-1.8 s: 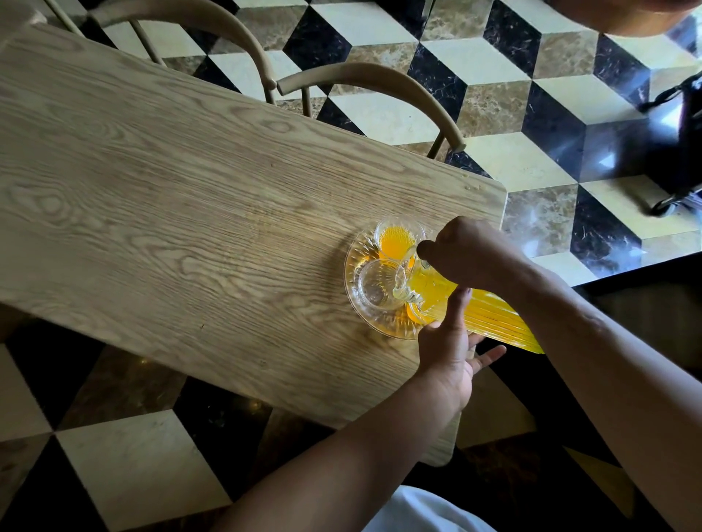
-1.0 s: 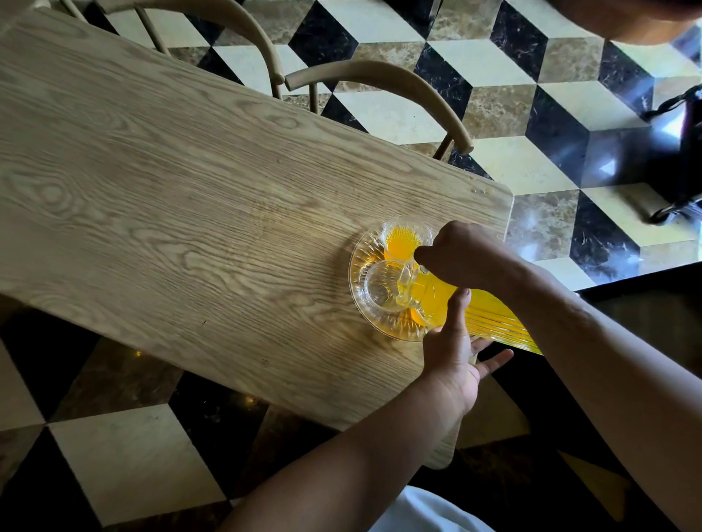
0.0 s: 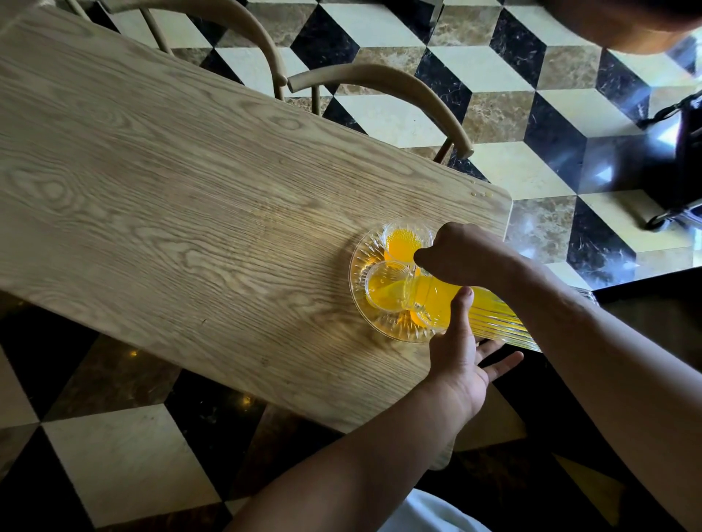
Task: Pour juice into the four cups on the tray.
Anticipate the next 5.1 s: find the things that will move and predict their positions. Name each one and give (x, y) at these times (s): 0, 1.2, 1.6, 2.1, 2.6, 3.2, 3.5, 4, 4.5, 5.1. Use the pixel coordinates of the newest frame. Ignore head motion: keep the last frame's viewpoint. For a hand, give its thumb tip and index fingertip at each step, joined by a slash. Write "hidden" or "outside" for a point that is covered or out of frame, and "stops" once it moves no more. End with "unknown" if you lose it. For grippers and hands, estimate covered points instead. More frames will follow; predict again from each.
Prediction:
clear ribbed glass pitcher: (480, 307) (480, 298) (476, 291) (469, 297) (470, 322) (496, 360) (476, 391) (348, 352) (287, 220) (301, 202)
left hand: (485, 281)/(480, 312) (468, 274)/(489, 304) (454, 271)/(485, 300) (451, 275)/(470, 301) (489, 303)/(457, 327) (522, 393)/(446, 327) (475, 411)/(421, 350) (347, 386)/(330, 325) (277, 260)/(289, 211) (280, 244)/(303, 195)
right hand: (426, 254)/(448, 268) (411, 244)/(432, 258) (396, 242)/(417, 254) (398, 240)/(416, 252) (446, 236)/(457, 262) (568, 307)/(536, 353) (540, 373)/(511, 419) (364, 350)/(347, 368) (272, 234)/(270, 245) (272, 238)/(275, 233)

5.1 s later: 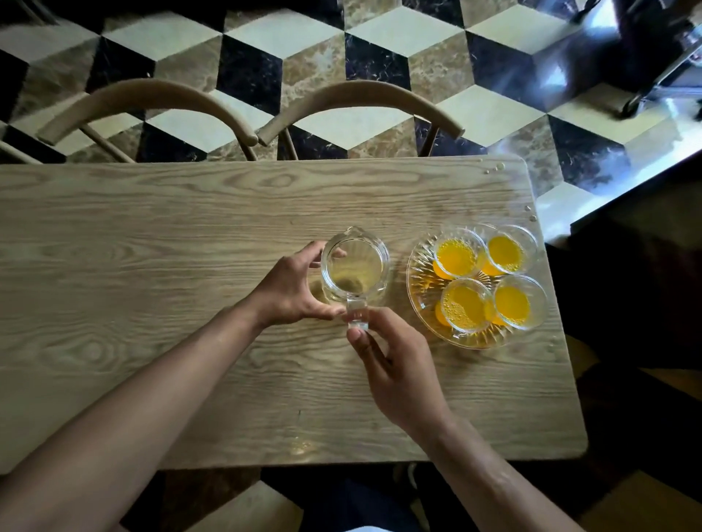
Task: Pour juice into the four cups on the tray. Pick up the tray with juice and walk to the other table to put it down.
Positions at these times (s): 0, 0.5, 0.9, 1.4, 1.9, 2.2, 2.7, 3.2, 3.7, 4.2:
left hand: (344, 315)/(341, 256) (341, 311)/(339, 253) (336, 308)/(336, 247) (337, 314)/(321, 244) (346, 326)/(298, 261) (421, 379)/(359, 318) (437, 363)/(414, 332) (400, 323)/(392, 306) (406, 292)/(390, 283) (405, 289)/(397, 284)
right hand: (354, 327)/(350, 317) (350, 319)/(346, 310) (348, 314)/(341, 303) (360, 330)/(366, 294) (463, 349)/(466, 306) (545, 360)/(546, 314) (589, 344)/(591, 312) (555, 314)/(561, 297) (539, 284)/(540, 277) (520, 279)/(528, 287)

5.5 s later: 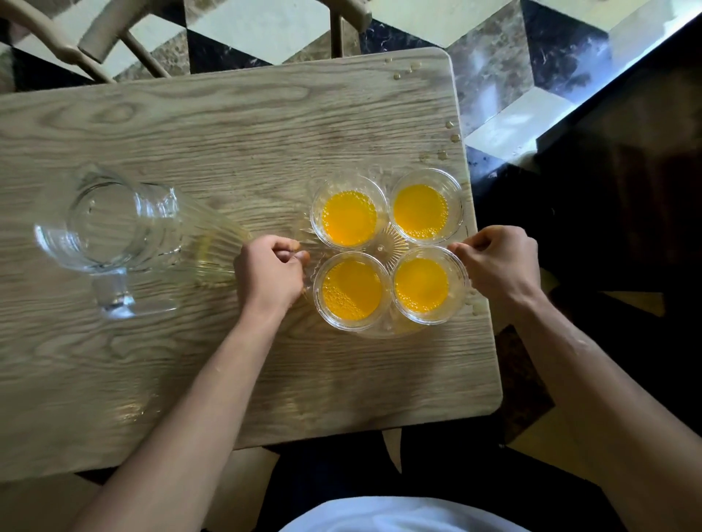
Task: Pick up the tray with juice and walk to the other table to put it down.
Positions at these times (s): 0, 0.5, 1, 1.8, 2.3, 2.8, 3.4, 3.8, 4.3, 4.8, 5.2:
round glass tray with four cups: (384, 250) (391, 295) (376, 368) outside outside outside outside outside outside outside outside
left hand: (301, 254)/(298, 247) (298, 305)/(300, 302) (293, 398)/(286, 399) outside outside outside outside outside outside outside outside
right hand: (447, 240)/(457, 253) (463, 277)/(473, 286) (442, 316)/(459, 324) (263, 435)/(284, 430) outside outside outside outside outside outside outside

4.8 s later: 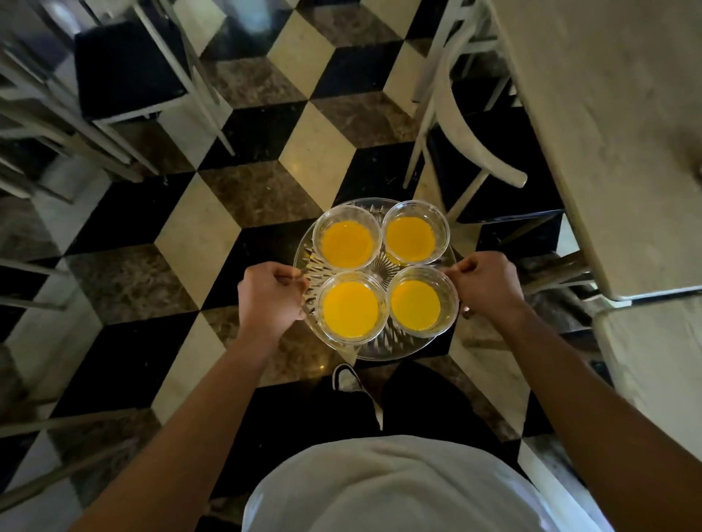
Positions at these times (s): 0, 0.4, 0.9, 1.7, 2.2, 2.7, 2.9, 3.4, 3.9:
round glass tray with four cups: (376, 279) (360, 227) (358, 146) (352, 55) outside outside outside outside outside
left hand: (301, 282)/(299, 277) (291, 232)/(289, 225) (296, 156)/(293, 151) (295, 66)/(293, 60) (276, 2)/outside outside outside outside outside
right hand: (439, 268)/(451, 280) (418, 216)/(430, 227) (412, 128)/(424, 134) (397, 35)/(407, 41) outside outside outside outside outside

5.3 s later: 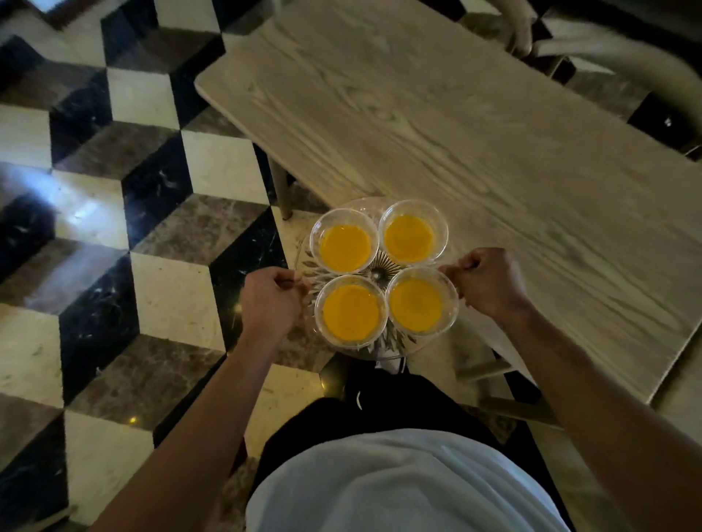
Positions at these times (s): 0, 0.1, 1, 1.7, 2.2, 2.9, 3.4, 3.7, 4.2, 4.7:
round glass tray with four cups: (377, 277) (382, 255) (426, 152) (429, 135) (434, 143) (434, 148) (434, 151) (434, 150) (437, 141) (438, 140)
left hand: (311, 277)/(305, 275) (317, 255)/(313, 255) (377, 117)/(377, 113) (390, 102)/(391, 98) (391, 112)/(400, 104) (394, 120)/(401, 110) (399, 119)/(401, 114) (399, 120)/(401, 115) (408, 112)/(400, 108) (392, 107)/(393, 100)
right hand: (438, 264)/(457, 276) (445, 247)/(461, 258) (472, 175)/(474, 190) (472, 158)/(471, 167) (474, 167)/(474, 178) (475, 171)/(477, 178) (475, 173)/(477, 180) (476, 170)/(477, 177) (473, 164)/(473, 172) (477, 168)/(484, 172)

